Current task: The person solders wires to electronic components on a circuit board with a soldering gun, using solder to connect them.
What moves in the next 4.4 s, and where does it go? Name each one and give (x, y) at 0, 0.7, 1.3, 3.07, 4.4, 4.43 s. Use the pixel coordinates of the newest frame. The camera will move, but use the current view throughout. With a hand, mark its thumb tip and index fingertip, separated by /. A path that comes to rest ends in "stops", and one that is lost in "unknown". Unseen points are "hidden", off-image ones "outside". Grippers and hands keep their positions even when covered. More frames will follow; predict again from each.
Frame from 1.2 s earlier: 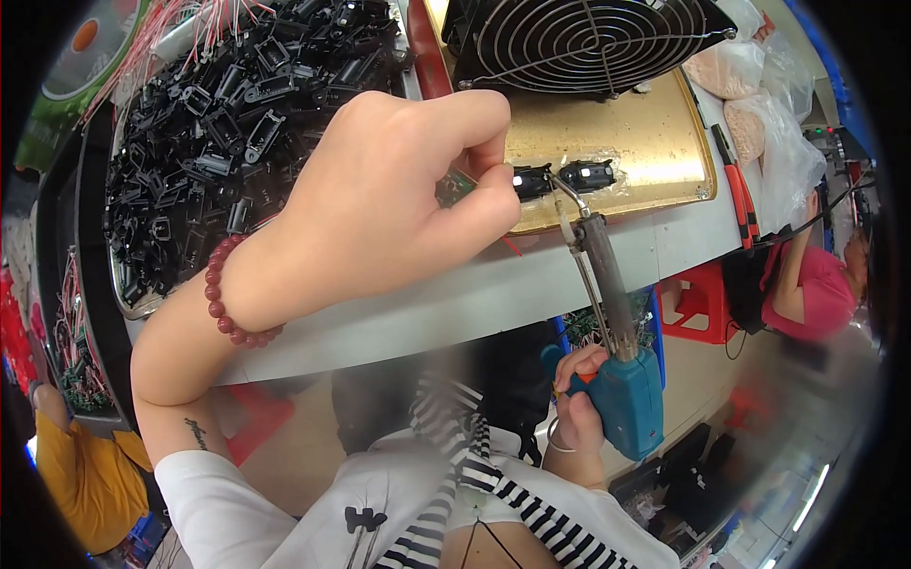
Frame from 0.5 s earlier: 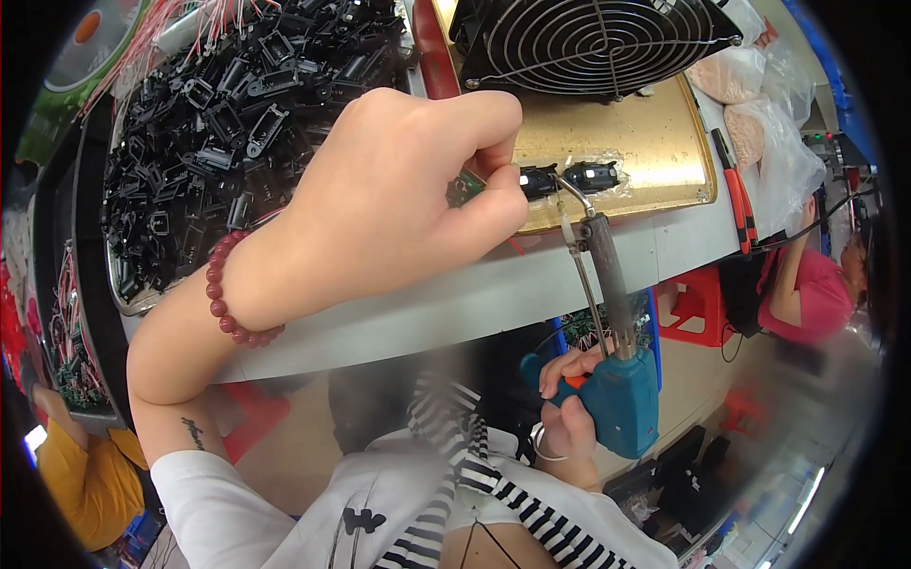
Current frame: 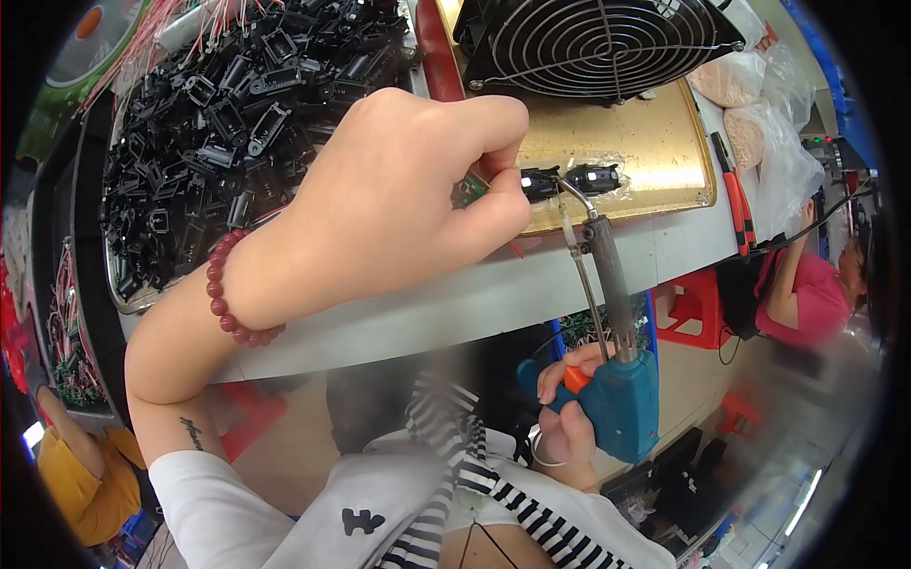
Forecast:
small green circuit board with red and black wires: (468, 191) (474, 191) (480, 193) hidden (487, 192) (486, 193)
right hand: (568, 410)/(573, 352) (572, 413)/(590, 357) (567, 408)/(578, 375) (573, 408)/(582, 367) (560, 408)/(592, 356) (559, 408)/(591, 357)

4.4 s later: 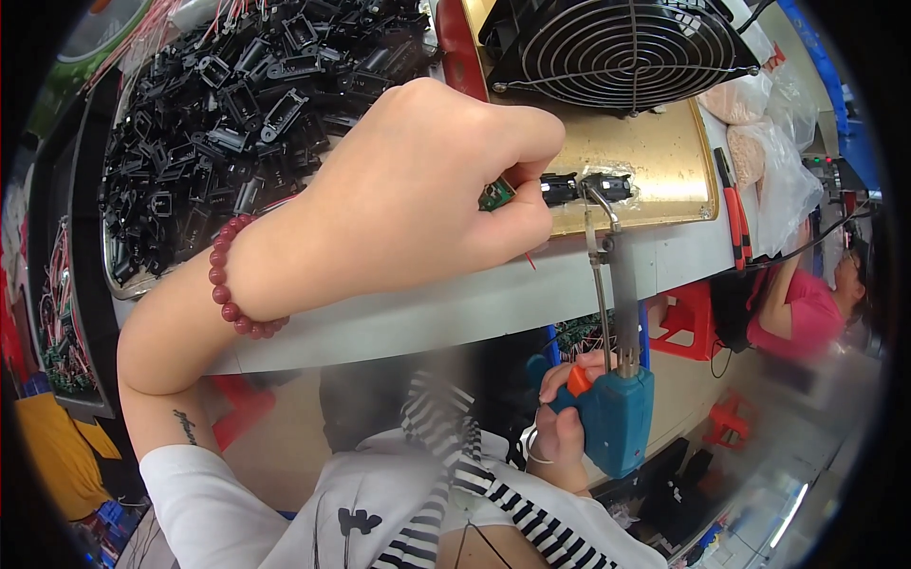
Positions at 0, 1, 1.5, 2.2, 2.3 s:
small green circuit board with red and black wires: (495, 195) (472, 107) (514, 99) (539, 173) (538, 173)
left hand: (509, 184)/(490, 179) (481, 185)/(497, 155) (488, 191)/(518, 166) (499, 171)/(495, 160) (502, 171)/(496, 159)
right hand: (553, 412)/(586, 363) (573, 414)/(595, 359) (576, 413)/(589, 353) (560, 400)/(561, 384) (561, 399)/(562, 385)

